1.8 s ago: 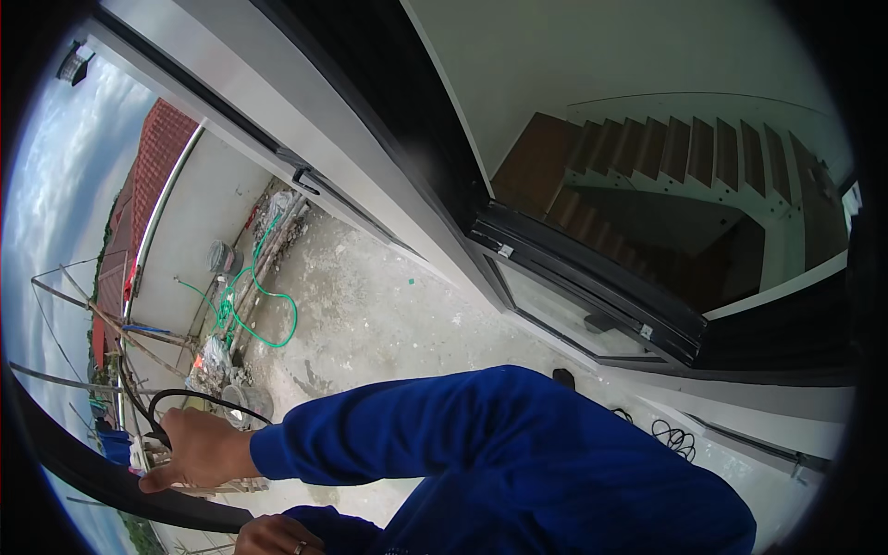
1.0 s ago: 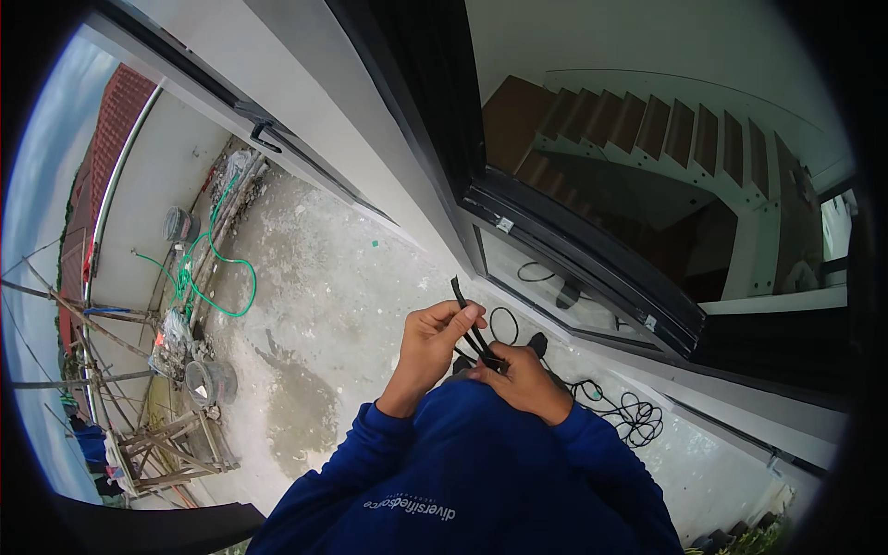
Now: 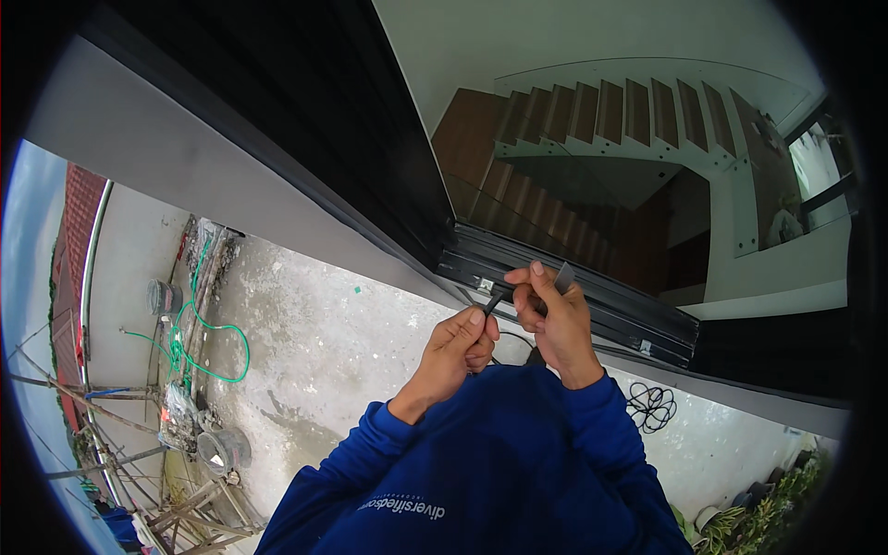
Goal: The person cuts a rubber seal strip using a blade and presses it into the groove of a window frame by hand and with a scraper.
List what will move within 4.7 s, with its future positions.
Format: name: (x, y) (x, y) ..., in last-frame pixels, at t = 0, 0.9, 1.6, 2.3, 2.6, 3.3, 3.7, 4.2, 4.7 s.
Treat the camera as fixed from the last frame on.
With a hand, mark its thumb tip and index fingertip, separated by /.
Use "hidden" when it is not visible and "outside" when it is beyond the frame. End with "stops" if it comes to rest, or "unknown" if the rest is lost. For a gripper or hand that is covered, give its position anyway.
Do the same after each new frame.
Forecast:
black rubber seal strip: (493, 302) (509, 305) (506, 300) (681, 339) (681, 353) (665, 380) (663, 379) (648, 367) (629, 325)
metal snap-off blade: (563, 279) (557, 312) (551, 311) (627, 401) (670, 415) (685, 416) (686, 415) (678, 397) (661, 386)
left hand: (474, 310)/(491, 337) (502, 319)/(514, 324) (501, 318)/(509, 308) (664, 348)/(671, 344) (668, 363)/(673, 351) (654, 387)/(661, 380) (653, 388)/(662, 380) (637, 379)/(642, 372) (621, 331)/(623, 322)
right hand: (533, 263)/(508, 283) (512, 310)/(503, 308) (510, 299)/(505, 303) (605, 378)/(607, 359) (655, 385)/(654, 368) (668, 381)/(674, 376) (670, 380)/(675, 376) (654, 370)/(656, 361) (643, 359)/(642, 352)

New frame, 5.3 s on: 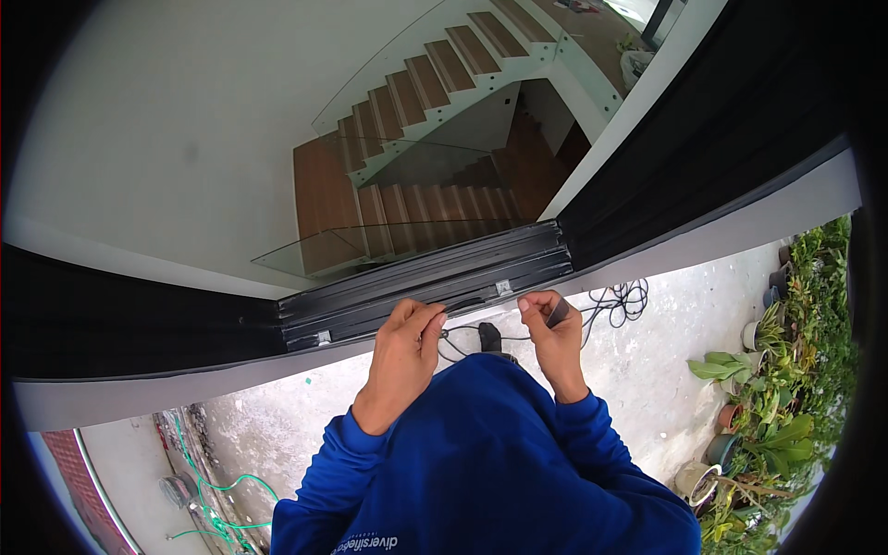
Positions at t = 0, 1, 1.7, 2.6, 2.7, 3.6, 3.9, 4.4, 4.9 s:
black rubber seal strip: (458, 307) (465, 282) (474, 286) (477, 275) (476, 275) (479, 273) (480, 272) (484, 270) (489, 271)
metal snap-off blade: (558, 314) (541, 311) (534, 287) (522, 287) (520, 285) (517, 282) (521, 281) (521, 283) (541, 290)
left hand: (443, 317)/(443, 307) (451, 295)/(451, 284) (461, 296)/(462, 282) (462, 285)/(460, 276) (462, 285)/(462, 277) (467, 278)/(458, 277) (466, 276)/(459, 274) (477, 278)/(467, 261) (479, 278)/(480, 261)
right hand: (520, 298)/(519, 299) (501, 301)/(503, 297) (498, 286)/(496, 275) (495, 273)/(503, 267) (495, 272)/(504, 267) (493, 280)/(506, 265) (499, 276)/(508, 269) (503, 272)/(508, 268) (520, 281)/(525, 278)

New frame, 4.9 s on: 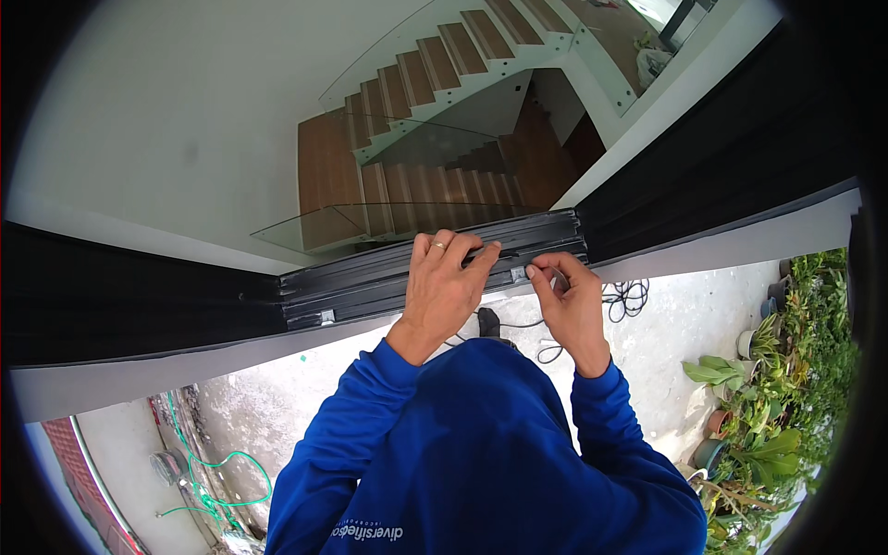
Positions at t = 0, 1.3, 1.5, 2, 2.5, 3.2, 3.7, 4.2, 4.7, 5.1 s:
black rubber seal strip: (502, 257) (506, 269) (494, 300) (497, 322) (500, 332) (503, 348) (493, 322) (426, 310) (416, 303) (416, 328)
metal snap-off blade: (554, 280) (547, 281) (548, 286) (513, 331) (519, 332) (519, 332) (526, 338) (462, 317) (433, 313) (436, 333)
left hand: (491, 263)/(494, 246) (492, 277)/(498, 263) (500, 303)/(498, 293) (503, 325)/(503, 320) (508, 332)/(507, 328) (510, 344)/(511, 339) (496, 330)/(497, 322) (422, 316)/(425, 315) (415, 309)/(416, 311) (413, 336)/(417, 330)
right hand: (533, 269)/(538, 267) (518, 279)/(522, 274) (534, 300)/(528, 288) (515, 347)/(514, 333) (516, 354)/(518, 347) (521, 356)/(526, 363) (532, 356)/(522, 336) (475, 339)/(472, 332) (445, 329)/(440, 318) (449, 348)/(440, 336)

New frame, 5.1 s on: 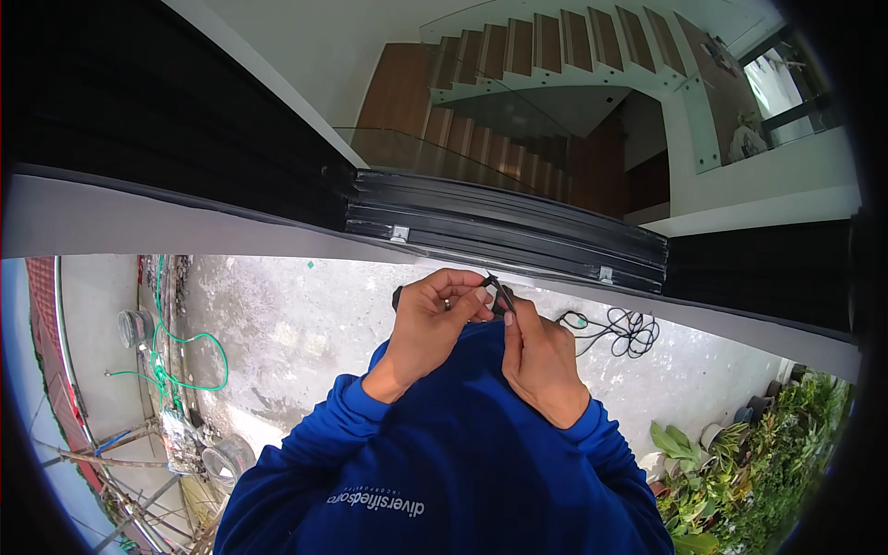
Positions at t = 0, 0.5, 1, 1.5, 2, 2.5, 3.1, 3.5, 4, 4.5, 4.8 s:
black rubber seal strip: (486, 282) (511, 322) (512, 325) (510, 329) (512, 343) (513, 349) (528, 346) (531, 343) (573, 243) (577, 243) (581, 245)
metal snap-off blade: (504, 296) (521, 322) (517, 325) (513, 321) (544, 333) (564, 326) (565, 346) (576, 347) (614, 265) (616, 265) (621, 252)
left hand: (481, 290)/(485, 284) (506, 320)/(510, 321) (508, 325)/(510, 328) (504, 330)/(507, 336) (507, 341)/(511, 348) (513, 350)/(516, 351) (532, 352)/(534, 345) (532, 350)/(534, 342) (561, 254)/(563, 243) (563, 245)/(561, 237) (565, 247)/(569, 231)
right hand: (510, 316)/(507, 300) (524, 339)/(522, 321) (523, 346)/(522, 331) (521, 343)/(518, 334) (517, 345)/(518, 337) (547, 335)/(553, 332) (538, 357)/(543, 343) (551, 352)/(557, 339) (608, 271)/(614, 263) (606, 263)/(613, 257) (597, 257)/(617, 256)

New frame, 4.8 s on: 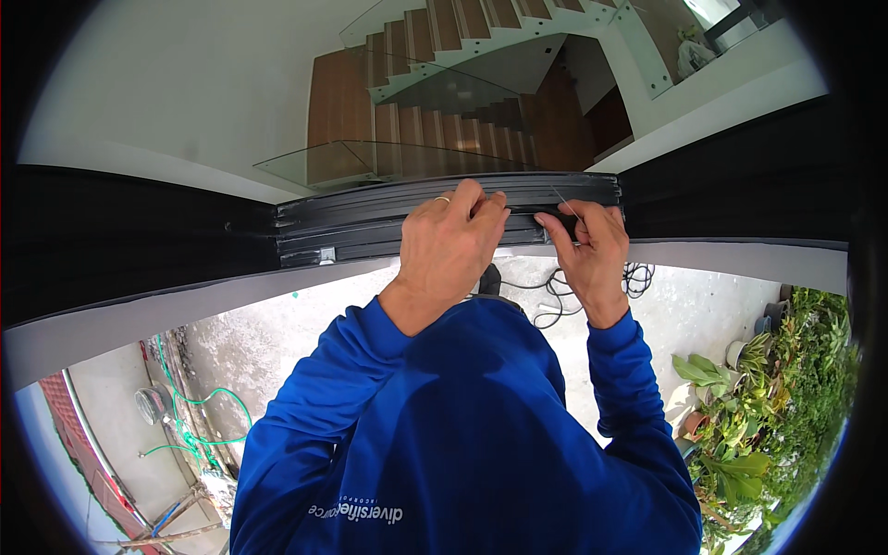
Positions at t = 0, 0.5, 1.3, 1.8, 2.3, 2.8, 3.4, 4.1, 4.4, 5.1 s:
black rubber seal strip: (519, 210) (526, 210) (542, 208) (552, 208) (542, 209) (559, 208) (562, 210) (545, 208) (538, 206) (545, 205)
metal snap-off blade: (566, 204) (576, 187) (580, 188) (589, 189) (588, 277) (594, 278) (609, 262) (579, 244) stops
left hand: (502, 217)/(500, 200) (508, 216)/(495, 204) (528, 213)/(494, 208) (536, 213)/(501, 203) (553, 210)/(524, 191) (572, 210)/(538, 194) (574, 211)/(542, 195) (527, 212)/(528, 196) (522, 211)/(523, 194) (544, 215)/(529, 198)
right hand: (542, 216)/(563, 210) (538, 210)/(572, 210) (557, 207)/(580, 199) (565, 209)/(582, 193) (572, 274)/(572, 263) (570, 273)/(572, 264) (588, 256)/(586, 239) (558, 250)/(574, 208) (555, 251)/(570, 209) (550, 251)/(574, 208)

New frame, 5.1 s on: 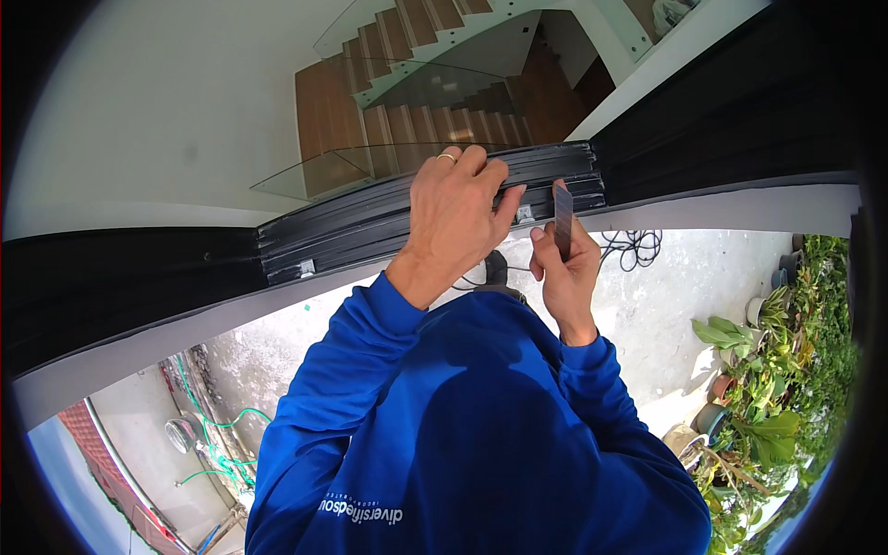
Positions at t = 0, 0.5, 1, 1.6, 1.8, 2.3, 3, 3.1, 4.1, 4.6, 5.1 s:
black rubber seal strip: (516, 185) (526, 185) (574, 172) (589, 171) (580, 176) (592, 176) (513, 210) (513, 213) (532, 184) (544, 183) (562, 180)
metal snap-off blade: (563, 221) (558, 223) (597, 235) (591, 266) (587, 257) (586, 251) (579, 217) (569, 215) (554, 207) (566, 207) (556, 223)
left hand: (517, 195)/(498, 180) (541, 186)/(513, 175) (571, 182)/(551, 164) (590, 180)/(564, 160) (582, 184)/(560, 162) (590, 178)/(574, 166) (476, 307)/(462, 276) (499, 284)/(484, 256) (519, 196)/(511, 182) (534, 193)/(522, 179) (546, 189)/(527, 179)
right hand: (530, 231)/(550, 183) (534, 237)/(567, 181) (565, 240)/(605, 198) (566, 264)/(596, 228) (562, 253)/(573, 230) (565, 247)/(558, 241) (551, 223)/(563, 188) (540, 223)/(562, 183) (530, 226)/(582, 180) (540, 225)/(590, 181) (534, 240)/(577, 181)

